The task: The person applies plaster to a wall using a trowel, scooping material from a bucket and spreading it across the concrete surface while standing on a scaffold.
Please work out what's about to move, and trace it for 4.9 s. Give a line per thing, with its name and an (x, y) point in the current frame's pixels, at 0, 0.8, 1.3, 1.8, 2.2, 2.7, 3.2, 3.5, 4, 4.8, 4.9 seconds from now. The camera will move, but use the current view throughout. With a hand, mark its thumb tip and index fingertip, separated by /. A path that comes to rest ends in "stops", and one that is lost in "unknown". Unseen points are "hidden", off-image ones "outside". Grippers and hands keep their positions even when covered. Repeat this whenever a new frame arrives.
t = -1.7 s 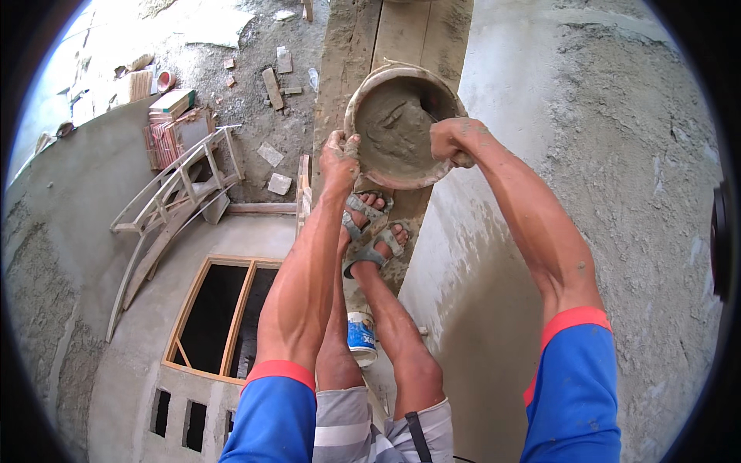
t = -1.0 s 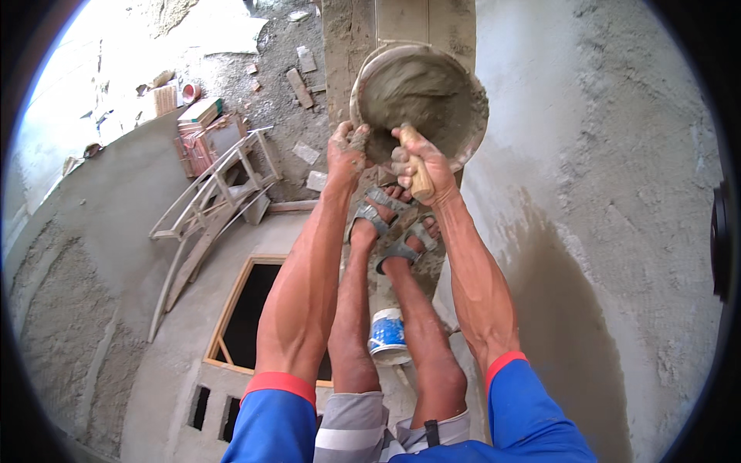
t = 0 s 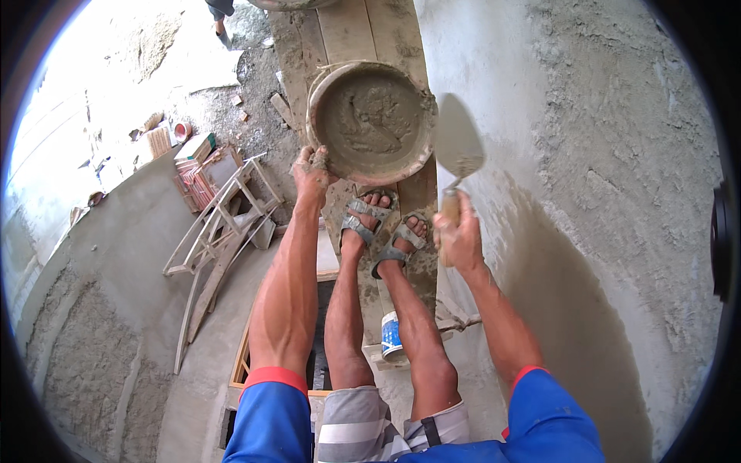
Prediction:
mortar bucket: (372, 122) (374, 122) (388, 116) (380, 121) (381, 116) (384, 117) (379, 121) (385, 115) (379, 119) stops
wooden-handled trowel: (454, 179) (433, 155) (416, 107) (408, 159) (368, 150) (411, 118) (397, 132) (391, 86) (411, 139) (399, 161) (414, 136)
right hand: (441, 213)/(444, 191) (432, 208)/(437, 178) (420, 139)/(419, 141) (405, 164)/(407, 162) (379, 157)/(360, 151) (412, 156)/(418, 143) (419, 159)/(424, 157) (400, 113)/(402, 110) (430, 155)/(429, 152) (398, 183)/(400, 166) (409, 171)/(413, 155)

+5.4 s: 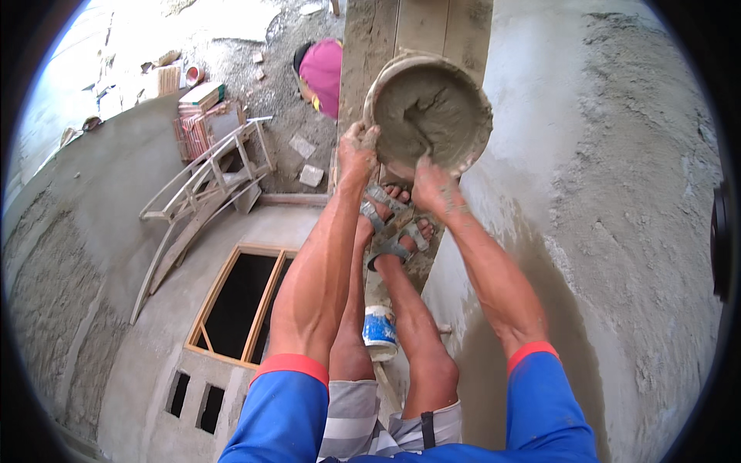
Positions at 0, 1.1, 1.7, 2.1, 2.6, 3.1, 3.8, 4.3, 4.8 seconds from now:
mortar bucket: (428, 118) (424, 118) (421, 116) (423, 116) (415, 121) (419, 120) (412, 119) (426, 124) (422, 125)
wooden-handled trowel: (425, 145) (460, 142) (414, 146) (449, 127) (435, 152) (440, 100) (398, 147) (446, 137) (469, 102)
left hand: (374, 129)/(367, 126) (374, 131)/(369, 127) (371, 131)/(365, 126) (386, 154)/(357, 137) (377, 153)/(351, 126) (378, 123)/(375, 115) (377, 126)/(373, 118) (380, 140)/(382, 135) (385, 146)/(390, 143)
right hand: (423, 179)/(424, 175) (465, 161)/(463, 155) (413, 166)/(405, 151) (442, 166)/(448, 152) (446, 192)/(446, 189) (442, 133)/(441, 133) (393, 164)/(391, 150) (431, 175)/(434, 165) (472, 143)/(472, 146)

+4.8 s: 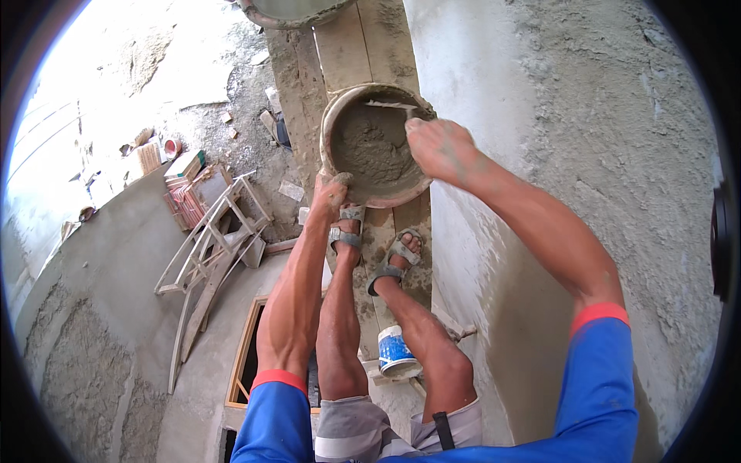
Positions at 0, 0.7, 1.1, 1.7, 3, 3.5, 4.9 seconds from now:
mortar bucket: (377, 145) (376, 145) (365, 149) (354, 137) hidden hidden (375, 145)
wooden-handled trowel: (406, 110) (387, 182) (397, 172) (396, 172) hidden hidden (412, 152)
left hand: (348, 176)/(353, 171) (344, 177)/(346, 171) (336, 182)/(336, 173) (326, 189)/(328, 179) (465, 157)/(467, 151) (469, 151)/(471, 145) (344, 178)/(338, 161)
right hand: (422, 149)/(424, 152) (385, 193)/(380, 186) (415, 209)/(408, 189) (405, 216)/(406, 203) (382, 148)/(390, 140) (374, 117)/(383, 108) (415, 179)/(413, 161)

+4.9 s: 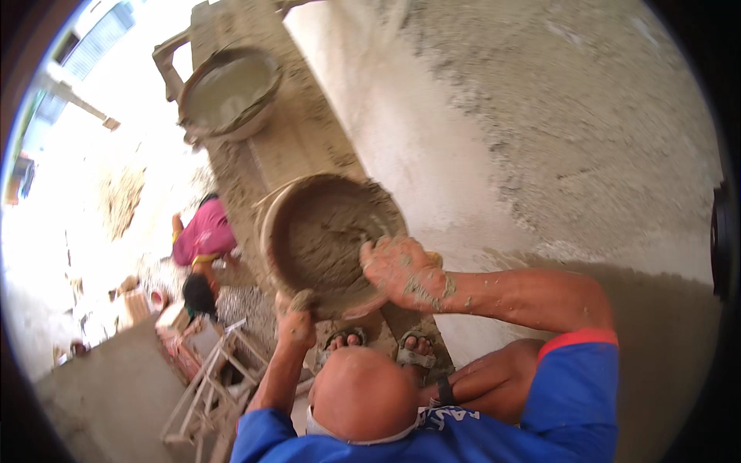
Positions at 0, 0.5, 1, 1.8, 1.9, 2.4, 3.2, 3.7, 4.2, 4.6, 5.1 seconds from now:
mortar bucket: (333, 245) (343, 244) (345, 245) (349, 246) (345, 248) (338, 259) (387, 278) (386, 276) (357, 273) (368, 275) (396, 276)
wooden-handled trowel: (373, 235) (377, 257) (381, 258) (387, 260) (380, 246) (376, 267) (446, 284) (426, 300) (473, 315) (633, 271) (449, 264)
left hand: (310, 291)/(299, 274) (317, 294)/(311, 273) (378, 215)/(377, 199) (337, 260)/(335, 248) (321, 283)/(318, 271) (312, 314)/(309, 295) (348, 310)/(355, 302) (345, 304)/(351, 294) (321, 305)/(326, 296) (323, 309)/(326, 299) (360, 309)/(364, 298)
right hand: (387, 265)/(378, 245) (408, 286)/(401, 271) (352, 231)/(353, 223) (402, 280)/(393, 270) (422, 269)/(407, 258) (411, 289)/(407, 277) (468, 300)/(465, 286) (437, 320)/(442, 301) (504, 340)/(505, 315) (633, 299)/(644, 279) (473, 286)/(465, 263)

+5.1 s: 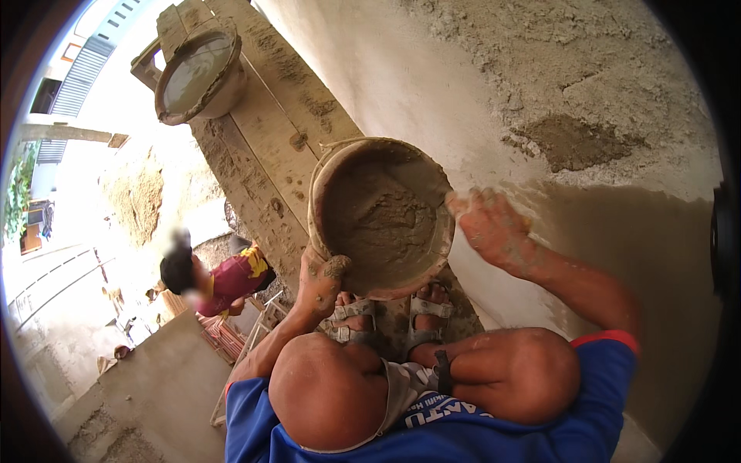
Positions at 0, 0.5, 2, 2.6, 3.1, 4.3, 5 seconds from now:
mortar bucket: (381, 218) (350, 223) (380, 217) (365, 226) (363, 219) (375, 221) (370, 217)
wooden-handled trowel: (442, 199) (407, 237) (417, 242) (456, 196) (565, 97) (437, 192) (533, 44)
left hand: (345, 259)/(350, 246) (313, 265)/(316, 253) (345, 259)/(344, 234) (328, 263)/(330, 241) (324, 255)/(327, 234) (337, 260)/(341, 230) (331, 256)/(331, 229)
right hand: (474, 221)/(461, 196) (432, 253)/(423, 232) (442, 262)/(437, 240) (508, 220)/(499, 184) (584, 133)/(578, 100) (484, 211)/(483, 175) (554, 81)/(546, 55)

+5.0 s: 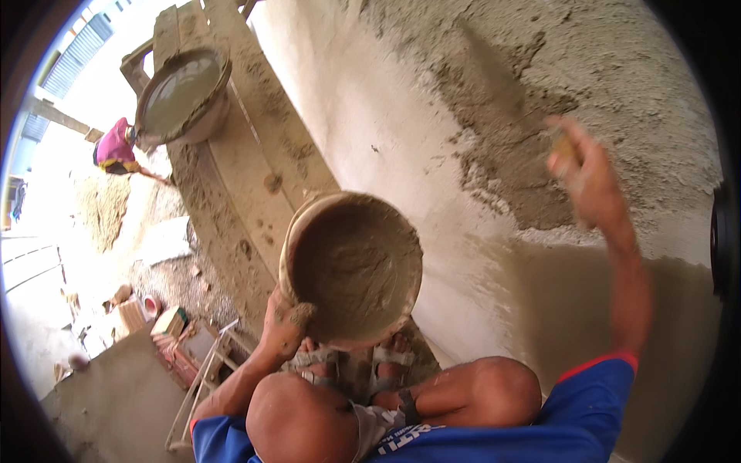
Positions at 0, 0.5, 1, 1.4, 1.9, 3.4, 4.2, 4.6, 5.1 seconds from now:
mortar bucket: (351, 270) (364, 269) (352, 269) (343, 268) (338, 267) (354, 274) (375, 270) (372, 271) (369, 271)
wooden-handled trowel: (535, 118) (408, 282) (396, 280) (404, 176) (526, 62) (455, 240) (437, 248) (399, 301) (418, 283)
left hand: (310, 305)/(312, 277) (333, 305)/(330, 276) (314, 303)/(314, 275) (302, 306)/(304, 276) (300, 303)/(302, 281) (315, 308)/(316, 276) (340, 302)/(335, 266) unknown
right hand: (548, 158)/(545, 129) (428, 293)/(418, 277) (426, 295)/(419, 275) (449, 207)/(446, 170) (542, 86)/(542, 66) (514, 277)/(513, 232) (462, 271)/(453, 250) (412, 317)/(411, 304) (442, 307)/(446, 285)

